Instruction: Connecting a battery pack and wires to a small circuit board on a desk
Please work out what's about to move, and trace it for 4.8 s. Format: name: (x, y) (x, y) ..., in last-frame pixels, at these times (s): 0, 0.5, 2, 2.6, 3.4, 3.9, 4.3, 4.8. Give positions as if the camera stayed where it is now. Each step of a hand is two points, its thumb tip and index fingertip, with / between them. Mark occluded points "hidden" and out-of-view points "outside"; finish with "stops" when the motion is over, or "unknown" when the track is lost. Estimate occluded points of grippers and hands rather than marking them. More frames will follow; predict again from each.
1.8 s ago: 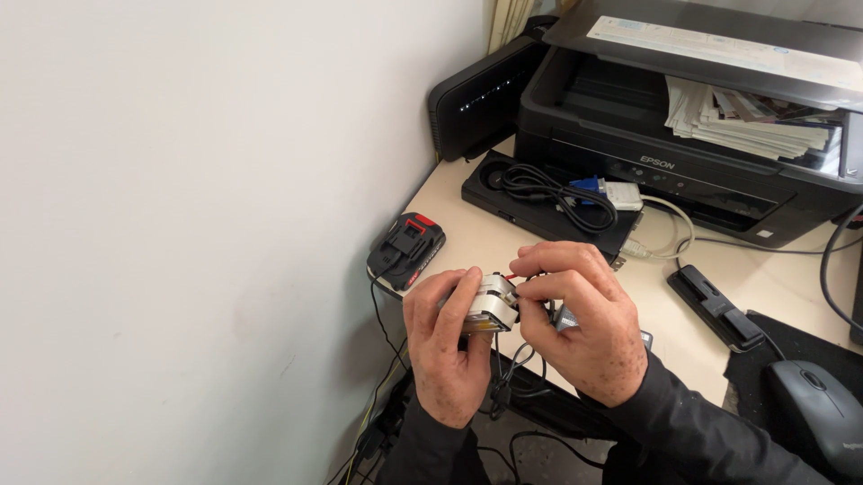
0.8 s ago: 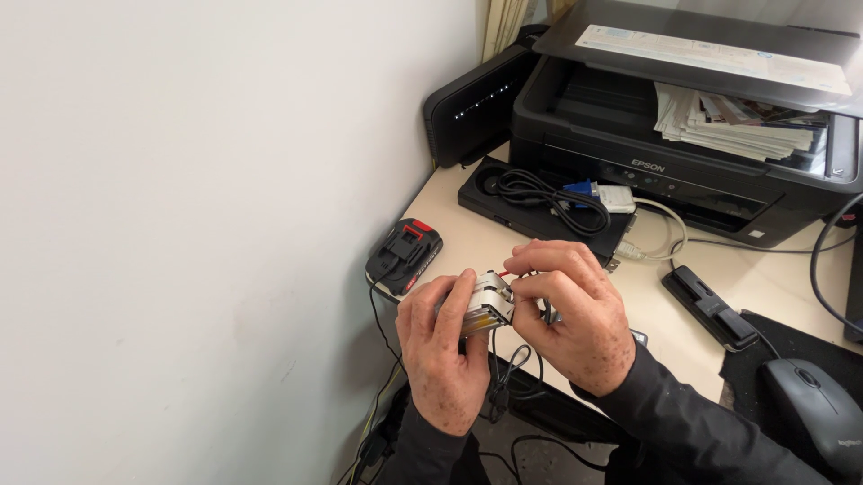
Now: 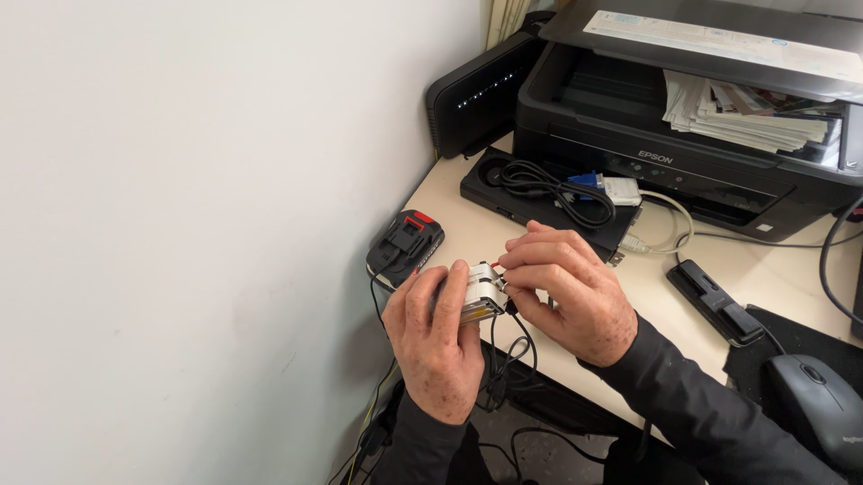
left hand: (448, 298)/(462, 266) (455, 290)/(464, 269) (467, 302)/(486, 265) (474, 298)/(485, 263) (467, 298)/(479, 258) (455, 304)/(478, 258) (461, 297)/(478, 256) (483, 297)/(479, 257)
right hand: (506, 278)/(509, 279) (512, 275)/(516, 285) (529, 292)/(526, 291) (522, 288)/(522, 290) (522, 283)/(522, 285) (521, 282)/(523, 285) (520, 282)/(521, 284) (514, 278)/(524, 280)

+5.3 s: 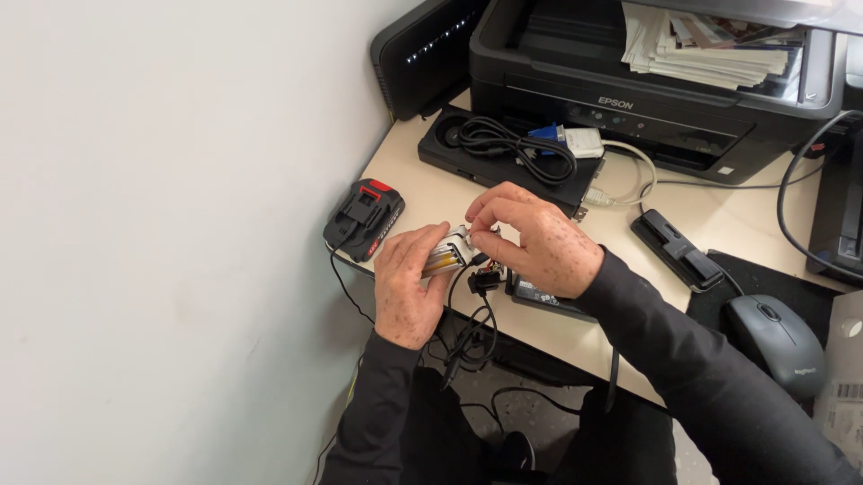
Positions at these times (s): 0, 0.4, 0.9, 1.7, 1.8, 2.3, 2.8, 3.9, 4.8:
right hand: (473, 237)/(483, 238) (476, 238)/(486, 237) (478, 237)/(488, 239) (481, 236)/(493, 240) (481, 235)/(493, 240) (486, 237)/(498, 240) (487, 236)/(498, 239) (492, 247)/(490, 234) (487, 239)/(499, 239)

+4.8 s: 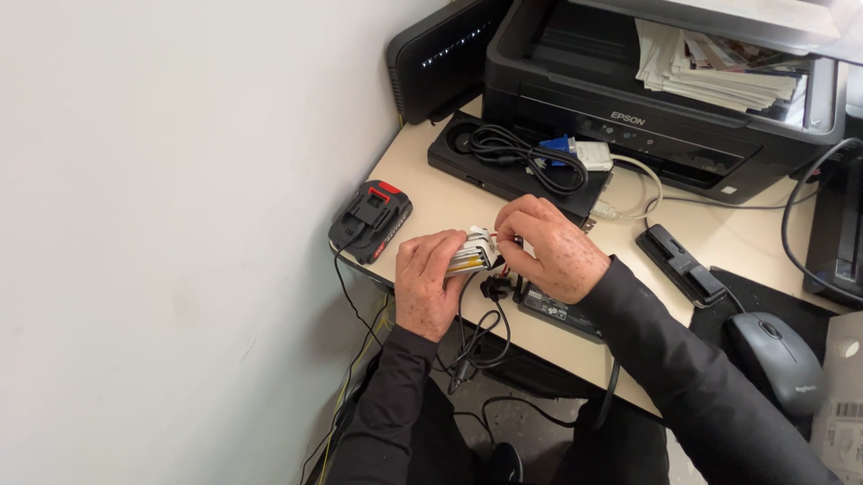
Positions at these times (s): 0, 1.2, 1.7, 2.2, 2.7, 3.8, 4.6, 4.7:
silver battery pack with white tape and wires: (465, 253) (439, 232) (453, 246) (467, 260) stops
left hand: (475, 261)/(464, 235) (456, 243)/(439, 212) (459, 255)/(443, 222) (458, 261)/(449, 232) (458, 259)/(451, 234) (447, 261)/(447, 235) (449, 256)/(455, 232) (448, 252)/(457, 231)
right hand: (496, 244)/(508, 246) (498, 214)/(493, 235) (524, 237)/(506, 243) (546, 253)/(526, 260) (537, 270)/(518, 266) (517, 266)/(515, 265) (516, 250)/(514, 255) (520, 248)/(515, 255)

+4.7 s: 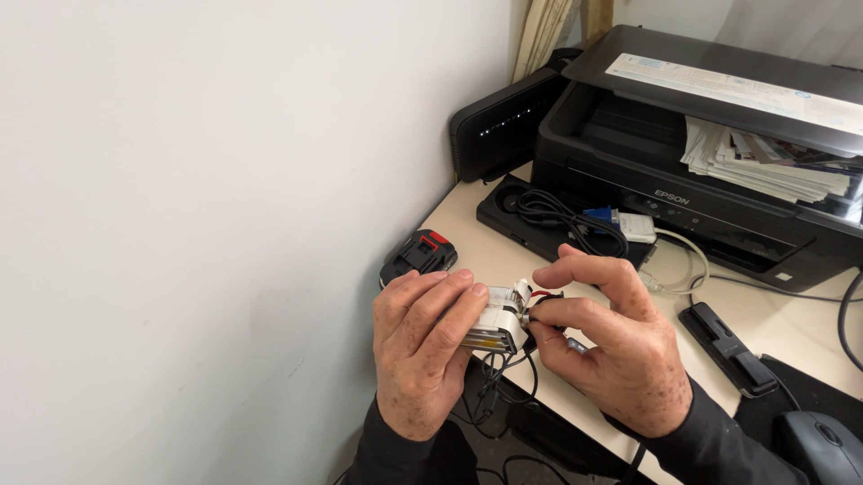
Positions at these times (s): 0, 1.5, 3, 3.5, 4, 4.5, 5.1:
silver battery pack with white tape and wires: (485, 319) (491, 303) (498, 305) (499, 305) (491, 306) (499, 307) (502, 308)
left hand: (475, 307)/(484, 291) (455, 291)/(490, 274) (486, 282)/(499, 278) (487, 283)/(502, 282) (483, 283)/(494, 284) (488, 285)/(502, 287) (487, 291)/(500, 287)
right hand: (541, 312)/(535, 318) (534, 299)/(539, 295) (541, 300)/(549, 301) (540, 301)/(547, 303) (530, 305)/(538, 300) (537, 298)/(547, 301) (539, 302)/(547, 301)

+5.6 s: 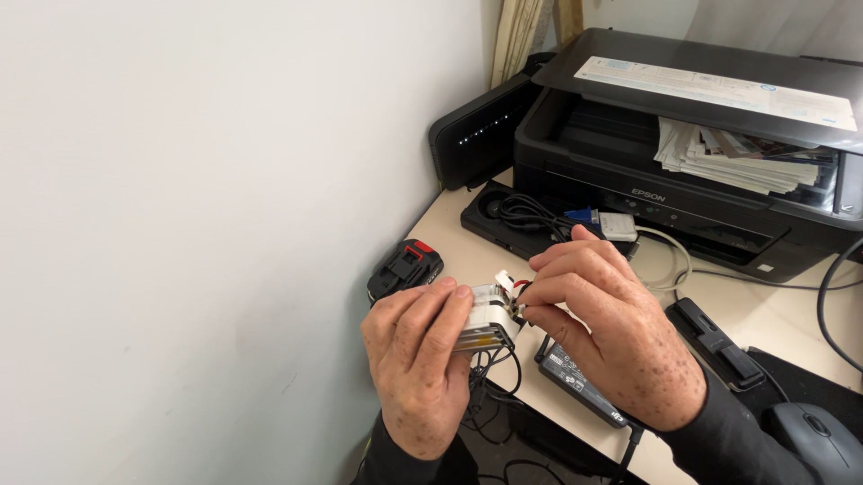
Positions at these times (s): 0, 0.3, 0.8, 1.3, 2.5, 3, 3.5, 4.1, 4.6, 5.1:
silver battery pack with white tape and wires: (477, 319) (479, 322) (479, 320) (479, 321) (478, 312) (459, 312) (461, 306) (468, 309) (459, 311) (455, 312)
left hand: (460, 312)/(465, 291) (463, 305)/(470, 295) (463, 296)/(473, 296) (460, 300)/(476, 300) (476, 314)/(466, 286) (461, 318)/(454, 288) (464, 307)/(451, 285) (464, 304)/(458, 289) (460, 286)/(472, 294) (472, 288)/(477, 301)
right hand: (529, 312)/(528, 304) (526, 315)/(527, 307) (524, 313)/(528, 308) (522, 315)/(526, 312) (524, 311)/(531, 302) (510, 312)/(512, 302) (507, 311)/(512, 296) (520, 298)/(522, 296) (531, 310)/(531, 316) (532, 308)/(535, 317)

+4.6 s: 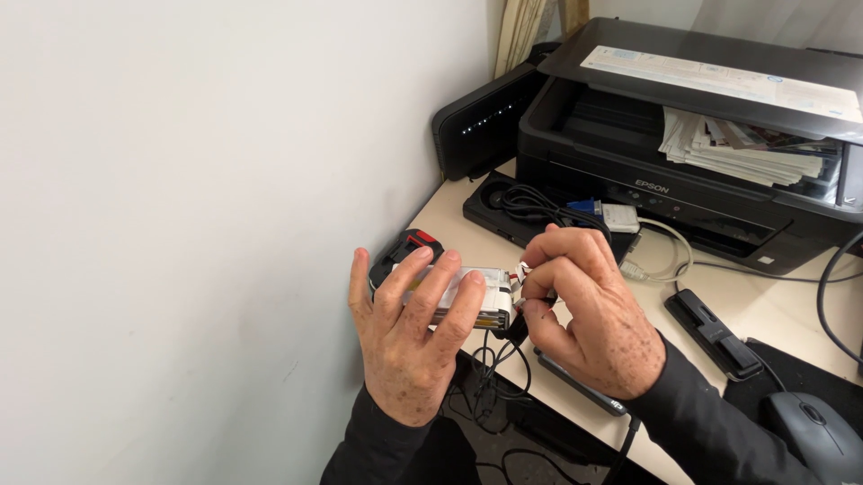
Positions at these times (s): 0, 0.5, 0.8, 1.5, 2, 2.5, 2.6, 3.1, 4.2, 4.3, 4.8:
silver battery pack with white tape and wires: (462, 296) (459, 297) (460, 297) (478, 299) (483, 301) (484, 300) (481, 299) stops
left hand: (463, 272)/(476, 279) (476, 274)/(481, 285) (470, 276)/(483, 285) (461, 282)/(484, 276) (457, 278)/(490, 282) (461, 276)/(490, 281) (454, 279)/(486, 281) (452, 280)/(479, 275) (463, 308)/(477, 278) stops
right hand: (534, 296)/(534, 302) (535, 295)/(538, 303) (533, 296)/(538, 304) (529, 299)/(534, 305) (530, 303)/(534, 309) (528, 302)/(531, 309) (524, 303)/(529, 307) (517, 293)/(516, 292) (514, 300)/(514, 286) (516, 308)/(519, 286) (525, 300)/(520, 286)

